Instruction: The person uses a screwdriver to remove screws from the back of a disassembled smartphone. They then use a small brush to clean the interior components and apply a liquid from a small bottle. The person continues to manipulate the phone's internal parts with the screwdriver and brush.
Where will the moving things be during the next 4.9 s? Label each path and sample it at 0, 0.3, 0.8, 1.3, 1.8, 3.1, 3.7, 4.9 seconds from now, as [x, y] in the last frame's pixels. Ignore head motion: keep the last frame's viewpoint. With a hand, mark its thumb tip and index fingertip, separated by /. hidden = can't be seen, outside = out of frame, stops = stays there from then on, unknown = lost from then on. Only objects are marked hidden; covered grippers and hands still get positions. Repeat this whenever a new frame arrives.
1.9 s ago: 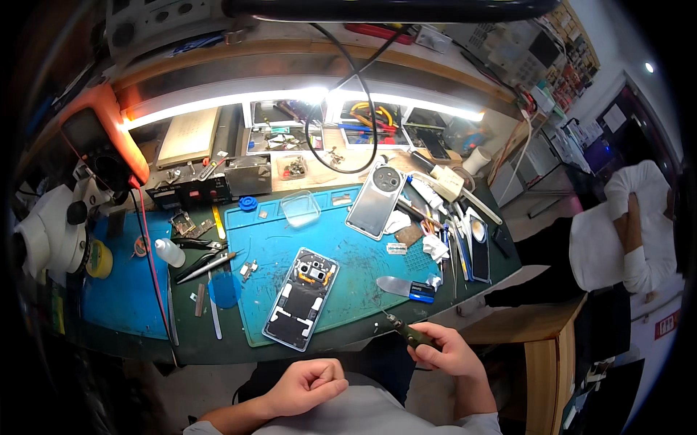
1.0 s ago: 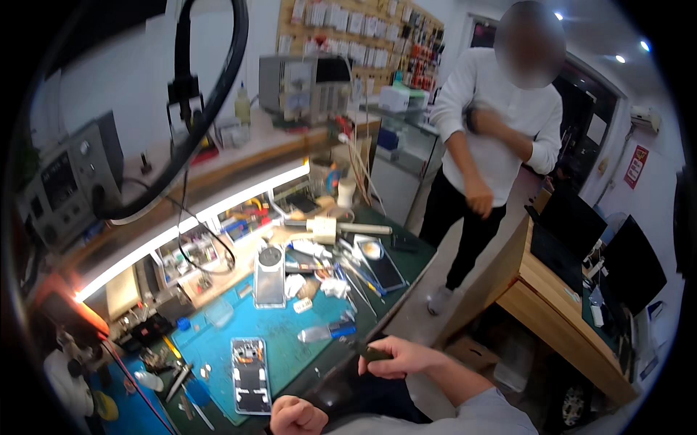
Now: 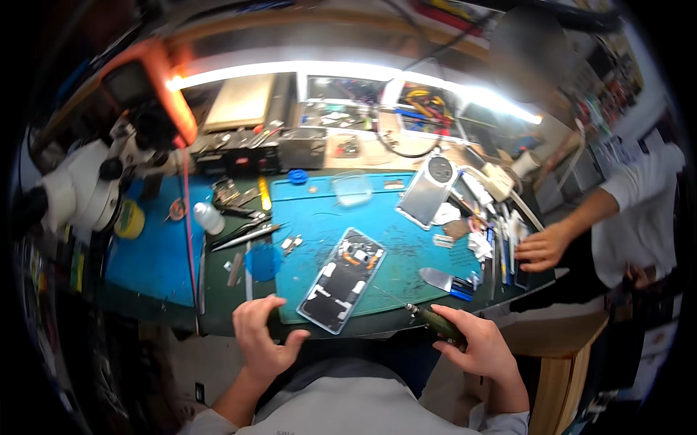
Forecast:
green-handled electric screwdriver tool: [438, 323] [402, 304] [376, 311] [393, 311] [427, 328] [440, 325] [456, 322] [448, 323]
disassembled smartphone with exposed internals: [342, 281] [342, 281] [342, 281] [342, 281] [342, 281] [332, 258] [366, 267] [366, 267]
left hand: [307, 330]/[270, 298] [337, 341]/[286, 295] [340, 335]/[285, 292] [332, 336]/[292, 295] [351, 341]/[322, 283] [326, 287]/[306, 247] [363, 339]/[369, 315] [399, 345]/[404, 316]
right hand: [436, 347]/[433, 307] [431, 317]/[404, 296] [418, 321]/[378, 303] [416, 324]/[390, 298] [436, 344]/[425, 318] [446, 345]/[455, 315] [463, 334]/[459, 312] [468, 332]/[449, 315]

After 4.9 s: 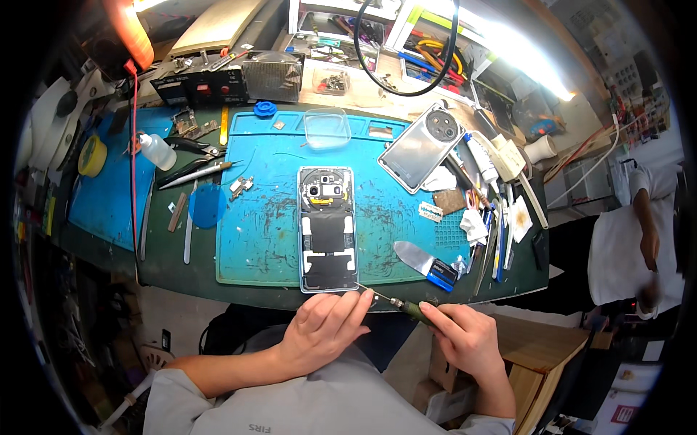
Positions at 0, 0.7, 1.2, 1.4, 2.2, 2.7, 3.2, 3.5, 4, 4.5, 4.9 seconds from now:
green-handled electric screwdriver tool: [418, 313] [412, 328] [407, 334] [407, 335] [420, 337] [422, 330] [425, 324] [416, 325] stops
left hand: [358, 327]/[366, 296] [355, 328]/[364, 299] [352, 330]/[364, 299] [351, 330]/[364, 300] [317, 308]/[327, 295] [318, 288]/[322, 259] [352, 328]/[363, 292] [357, 315]/[376, 283] stops
right hand: [440, 328]/[422, 305] [436, 351]/[417, 322] [427, 358]/[413, 330] [422, 359]/[411, 330] [422, 359]/[425, 328] [423, 353]/[431, 322] [429, 348]/[433, 316] [424, 352]/[426, 319] [422, 354]/[425, 319] [427, 351]/[424, 319] [430, 352]/[422, 320]

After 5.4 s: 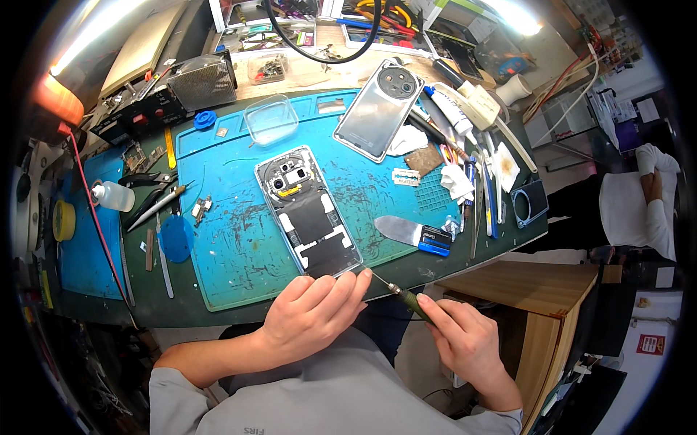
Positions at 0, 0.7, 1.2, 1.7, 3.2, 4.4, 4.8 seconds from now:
green-handled electric screwdriver tool: [414, 302] [415, 302] [422, 302] [416, 303] [418, 301] [443, 320] [444, 317]
left hand: [353, 301]/[365, 271] [354, 300]/[365, 271] [351, 300]/[366, 273] [350, 299]/[366, 269] [351, 304]/[363, 284] [327, 246]/[381, 226] [332, 255]/[381, 233]
right hand: [440, 327]/[419, 297] [440, 327]/[420, 297] [436, 323]/[427, 295] [433, 324]/[421, 296] [432, 326]/[425, 295] [438, 340]/[453, 315] [437, 336]/[453, 311]

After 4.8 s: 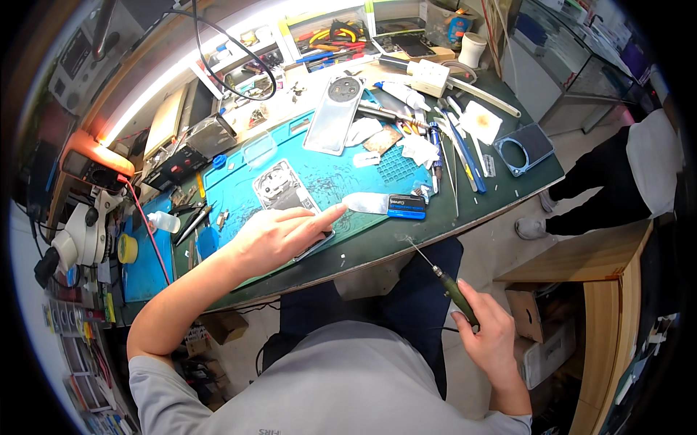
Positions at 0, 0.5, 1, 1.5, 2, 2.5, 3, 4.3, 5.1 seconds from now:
green-handled electric screwdriver tool: [455, 293] [463, 290] [462, 286] [465, 286] [447, 288] [330, 235] [327, 230] [313, 239] [234, 305]
disassembled smartphone with exposed internals: [291, 201] [291, 201] [291, 201] [291, 201] [291, 201] [291, 201] [291, 201] [282, 235] [290, 212]
left hand: [318, 238]/[343, 207] [313, 244]/[355, 227] [311, 218]/[347, 191] [303, 226]/[339, 196] [256, 313]/[262, 312] [268, 352]/[270, 348] [267, 345]/[269, 339] [264, 248]/[261, 217] [276, 313]/[273, 266]
right hand: [455, 316]/[460, 282] [461, 313]/[466, 278] [460, 311]/[467, 276] [462, 311]/[469, 275] [450, 306]/[455, 274] [354, 256]/[351, 220] [344, 242]/[355, 220] [321, 263]/[322, 248] [278, 308]/[264, 276]

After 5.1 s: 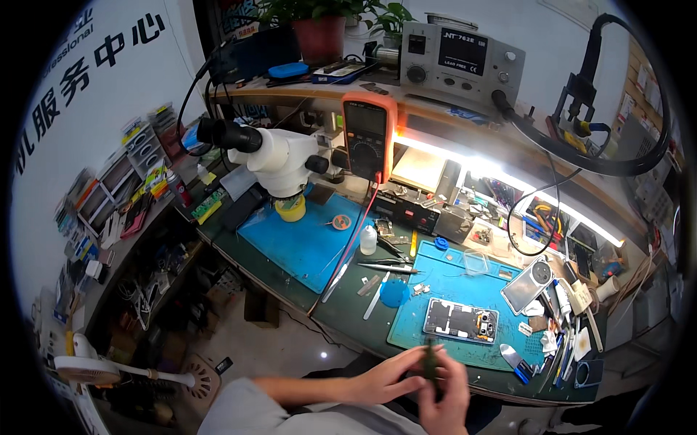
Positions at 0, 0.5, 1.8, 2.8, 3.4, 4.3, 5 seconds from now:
green-handled electric screwdriver tool: [430, 368] [276, 262] [316, 250] [316, 250] [316, 250] [268, 274] [457, 399]
thin metal tweezers: [548, 372] [548, 372] [548, 372] [543, 385] [513, 375] [551, 371] [551, 371]
left hand: [424, 383]/[441, 352] [273, 273]/[266, 258] [425, 338]/[465, 303] [444, 344]/[465, 317] [430, 341]/[461, 306] [274, 287]/[268, 268] [445, 382]/[450, 372]
right hand: [422, 380]/[436, 355] [411, 395]/[417, 374] [559, 368]/[565, 363] [539, 376]/[542, 378] [504, 363]/[514, 352] [515, 391]/[523, 377] [435, 400]/[436, 395]

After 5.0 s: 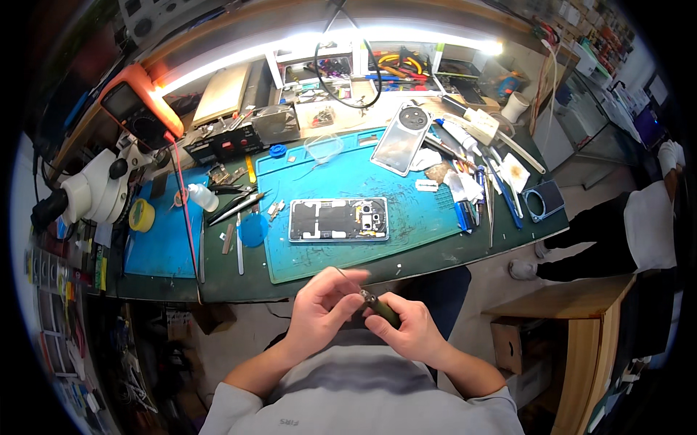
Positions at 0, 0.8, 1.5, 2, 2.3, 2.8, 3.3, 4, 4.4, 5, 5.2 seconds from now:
green-handled electric screwdriver tool: [382, 310] [390, 330] [471, 249] [444, 243] [442, 241] [439, 238] stops
left hand: [359, 295]/[360, 281] [379, 326]/[388, 320] [314, 251]/[298, 201] [419, 287]/[413, 246] [415, 287]/[414, 246] [415, 283]/[411, 244] [415, 283]/[410, 244] [413, 282]/[410, 248] stops
right hand: [366, 319]/[368, 310] [383, 346]/[381, 345] [480, 280]/[474, 242] [477, 268]/[454, 245] stops

